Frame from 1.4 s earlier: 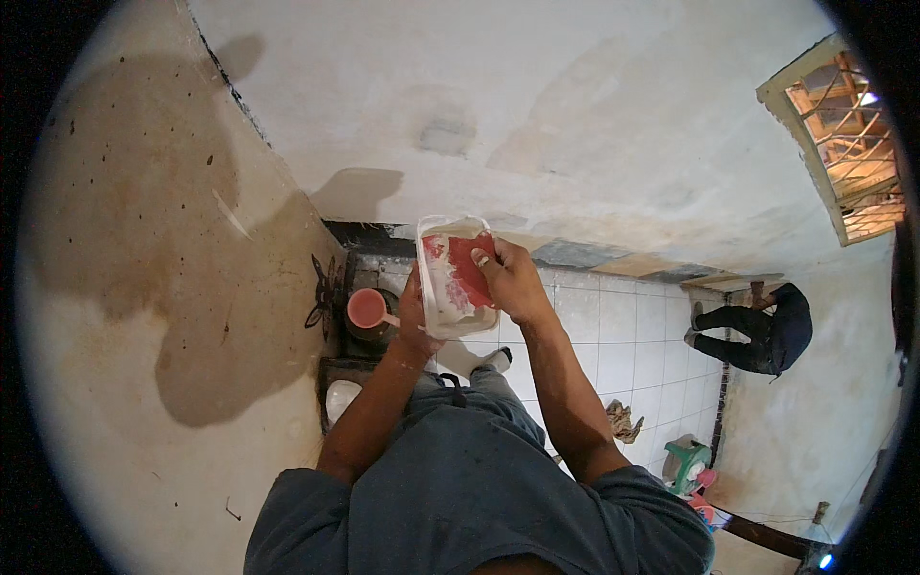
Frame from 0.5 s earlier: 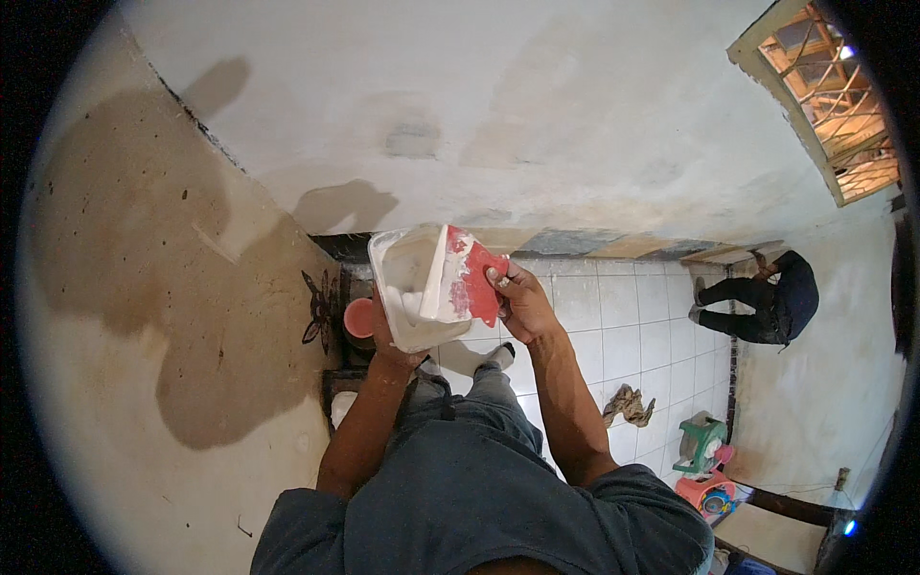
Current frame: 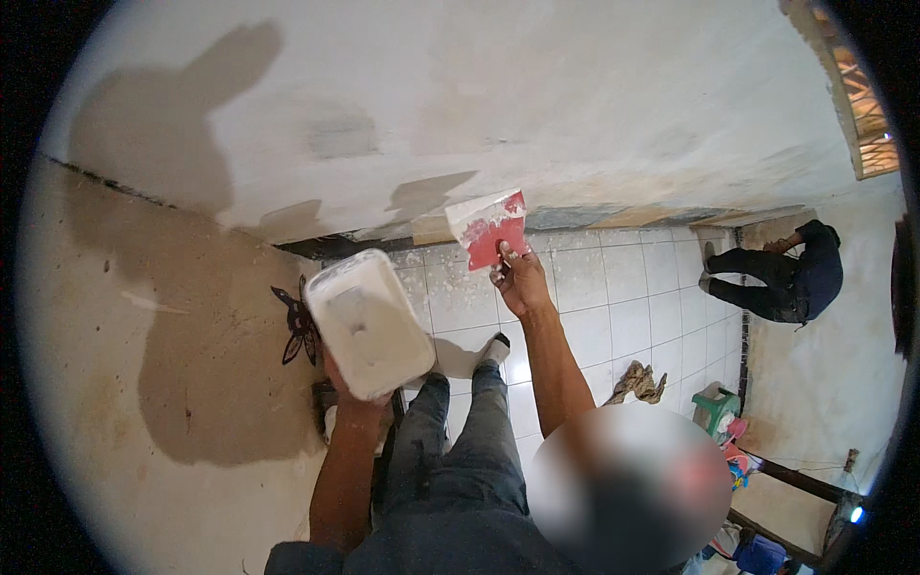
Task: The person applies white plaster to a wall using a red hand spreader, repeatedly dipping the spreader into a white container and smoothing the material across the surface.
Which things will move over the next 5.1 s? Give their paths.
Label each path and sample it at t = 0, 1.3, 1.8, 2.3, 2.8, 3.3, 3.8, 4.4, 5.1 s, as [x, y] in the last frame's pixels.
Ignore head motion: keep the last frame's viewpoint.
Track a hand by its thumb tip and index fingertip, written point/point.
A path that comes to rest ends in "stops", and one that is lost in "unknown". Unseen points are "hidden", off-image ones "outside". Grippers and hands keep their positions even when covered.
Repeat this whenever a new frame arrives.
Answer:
red hand spreader: [489, 227] [499, 192] [560, 219] [463, 234] [465, 187] [597, 198] [471, 243] [511, 307] [519, 301]
white plastic plaster container: [368, 323] [365, 355] [361, 357] [360, 355] [371, 371] [402, 376] [416, 364] [463, 312] [496, 311]
left hand: [321, 332]/[350, 300] [331, 348]/[372, 320] [312, 366]/[351, 318] [327, 347]/[360, 316] [331, 360]/[359, 333] [364, 360]/[399, 337] [384, 369]/[404, 343] [430, 317]/[450, 295] [456, 310]/[486, 292]
right hand: [504, 243]/[505, 243] [502, 192]/[506, 187] [558, 225]/[564, 217] [453, 242]/[459, 233] [446, 200]/[458, 192] [581, 203]/[594, 202] [468, 261]/[477, 244] [526, 301]/[527, 292] [534, 297]/[533, 289]

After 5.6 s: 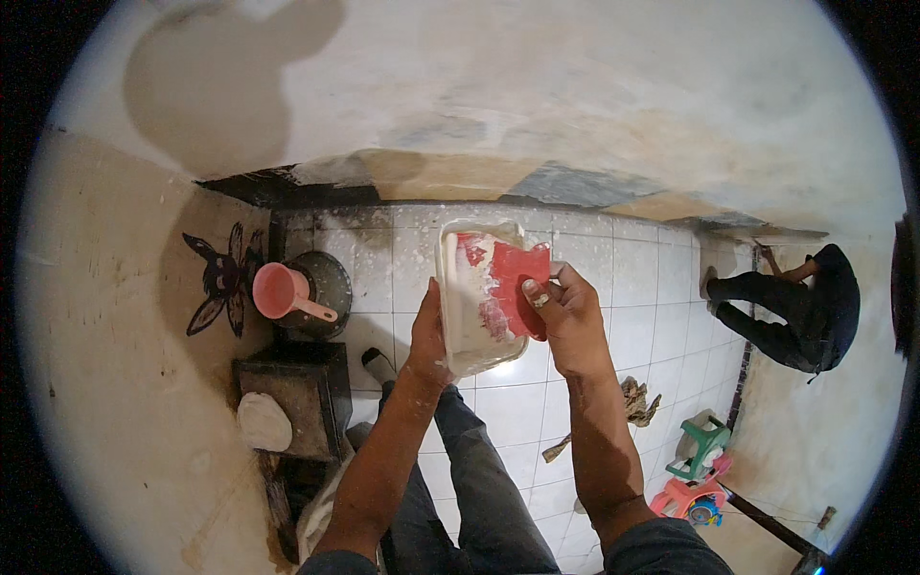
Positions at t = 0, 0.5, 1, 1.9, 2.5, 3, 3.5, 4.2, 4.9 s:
red hand spreader: [500, 287] [541, 212] [512, 144] [514, 106] [627, 177] [476, 145] [597, 137] [564, 146] [507, 181]
white plastic plaster container: [480, 298] [423, 264] [373, 309] [369, 342] [363, 360] [381, 360] [382, 362] [380, 362] [360, 358]
left hand: [431, 279]/[477, 266] [366, 277]/[402, 250] [316, 319]/[349, 276] [315, 341]/[358, 302] [310, 351]/[354, 321] [324, 362]/[367, 325] [329, 360]/[372, 321] [325, 365]/[365, 324] [305, 368]/[339, 331]
right hand: [528, 280]/[524, 276] [563, 231]/[554, 215] [529, 146]/[528, 139] [535, 108]/[529, 104] [631, 196]/[635, 182] [472, 179]/[491, 161] [578, 148]/[596, 140] [559, 146]/[568, 141] [509, 194]/[513, 183]

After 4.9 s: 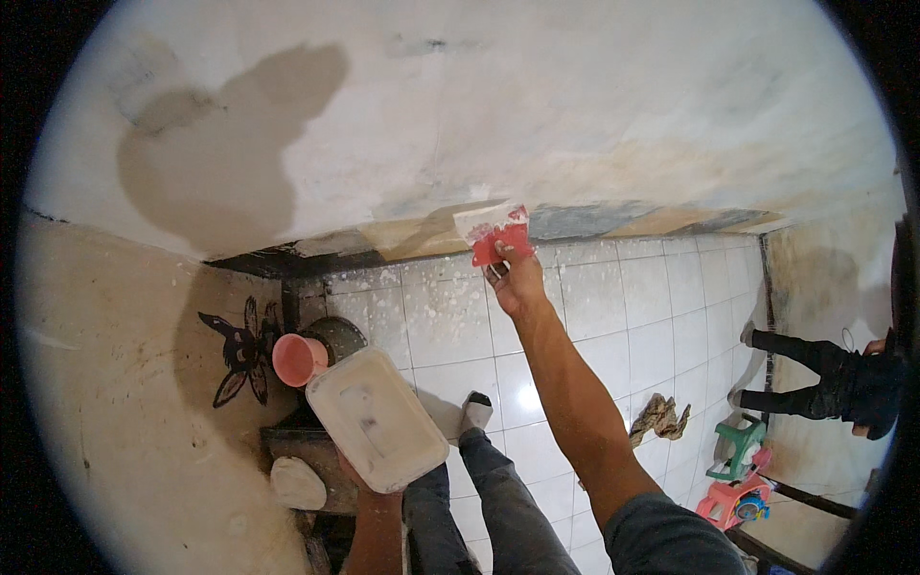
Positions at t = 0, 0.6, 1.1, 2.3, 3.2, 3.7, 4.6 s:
red hand spreader: [494, 233] [529, 147] [467, 209] [303, 168] [333, 244] [375, 158] [307, 225]
white plastic plaster container: [377, 418] [338, 410] [331, 426] [316, 428] [324, 426] [323, 425] [319, 432]
left hand: [327, 432]/[355, 396] [291, 423]/[319, 390] [289, 426]/[314, 396] [282, 429]/[302, 399] stops
right hand: [497, 245]/[501, 234] [542, 187]/[540, 172] [468, 209]/[466, 203] [288, 214]/[293, 194] [326, 273]/[332, 249] [351, 197]/[358, 182] [312, 275]/[299, 253]

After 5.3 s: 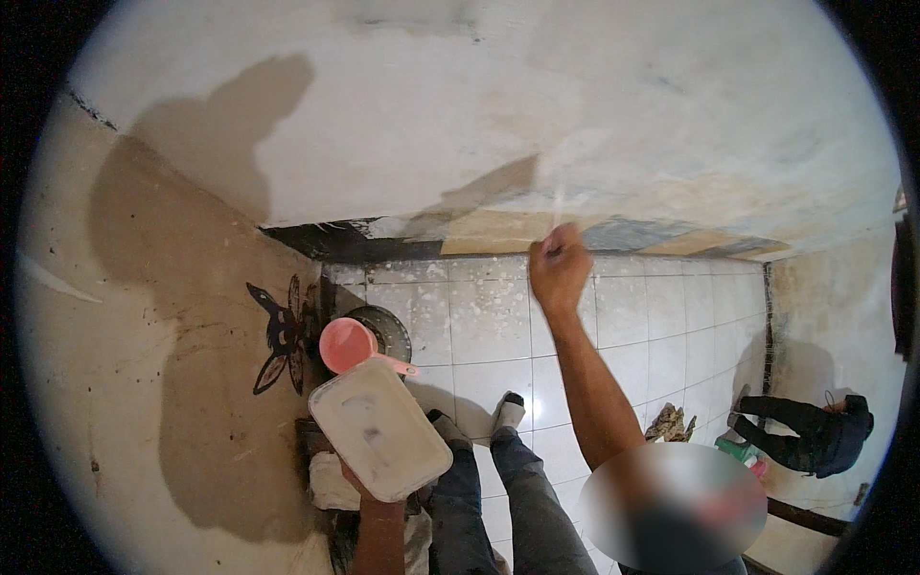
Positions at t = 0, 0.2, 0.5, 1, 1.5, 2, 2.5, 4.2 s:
red hand spreader: [558, 218] [631, 134] [462, 225] [496, 239] [596, 332] [617, 342] [624, 333] [670, 238]
white plastic plaster container: [379, 428] [386, 426] [396, 420] [402, 418] [471, 375] [568, 346] [607, 344] [529, 368]
left hand: [335, 435]/[362, 395] [341, 429]/[369, 391] [349, 430]/[376, 391] [354, 424]/[378, 392] [427, 378]/[453, 353] [521, 341]/[553, 325] [578, 327]/[598, 323] [491, 368]/[515, 342]
right hand: [543, 239]/[551, 246] [597, 160]/[603, 167] [459, 260]/[453, 229] [475, 259]/[474, 250] [631, 336]/[624, 333] [636, 331]/[634, 338] [644, 318]/[636, 322] [682, 250]/[681, 246]

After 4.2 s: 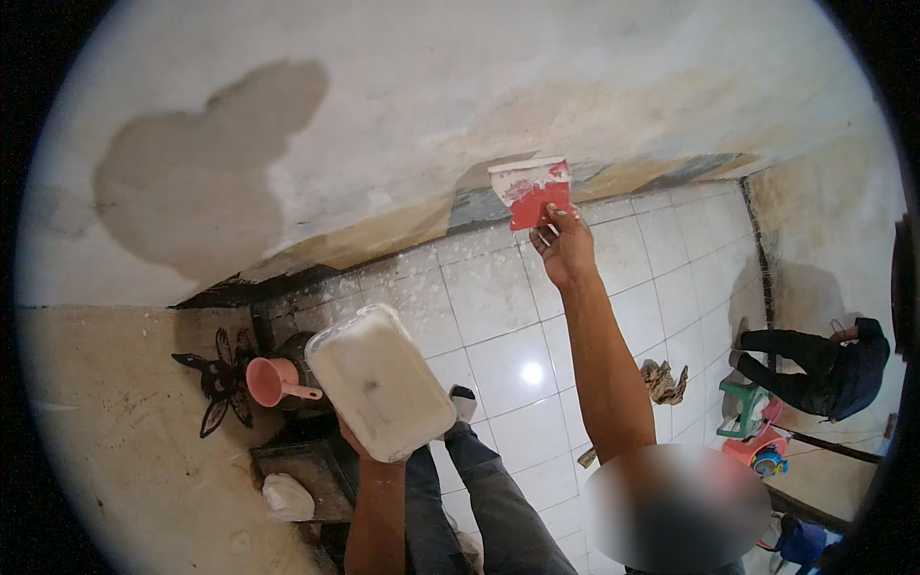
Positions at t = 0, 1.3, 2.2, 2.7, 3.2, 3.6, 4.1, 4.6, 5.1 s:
red hand spreader: [532, 190] [546, 162] [407, 162] [411, 102] [505, 145] [461, 182] [459, 235] [334, 260] [363, 126]
white plastic plaster container: [379, 382] [373, 394] [374, 401] [369, 398] hidden hidden hidden hidden hidden
left hand: [331, 391]/[361, 357] [322, 398]/[353, 366] [325, 405]/[354, 372] [319, 406]/[348, 371] unknown
right hand: [553, 200]/[554, 195] [553, 165]/[558, 153] [416, 192]/[423, 185] [393, 163]/[409, 149] [471, 154]/[485, 150] [433, 200]/[444, 202] [455, 226]/[459, 222] [343, 282]/[353, 271] [353, 178]/[364, 163]

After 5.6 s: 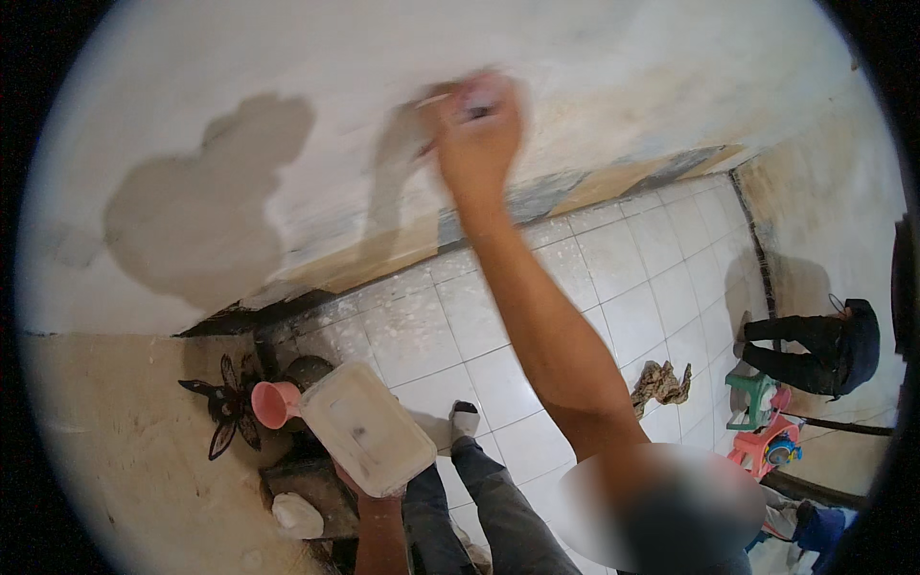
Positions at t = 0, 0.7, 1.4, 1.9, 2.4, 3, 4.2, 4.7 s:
red hand spreader: [471, 98] [371, 213] [484, 341] [398, 408] [392, 396] [408, 387] [325, 309] [214, 195]
white plastic plaster container: hidden [380, 417] [373, 421] [361, 408] [382, 400] [393, 401] hidden hidden
right hand: [447, 119]/[456, 119] [387, 232]/[404, 219] [503, 353]/[509, 336] [423, 392]/[426, 388] [408, 387]/[415, 379] [423, 370]/[429, 368] [354, 320]/[360, 315] [244, 167]/[246, 172]

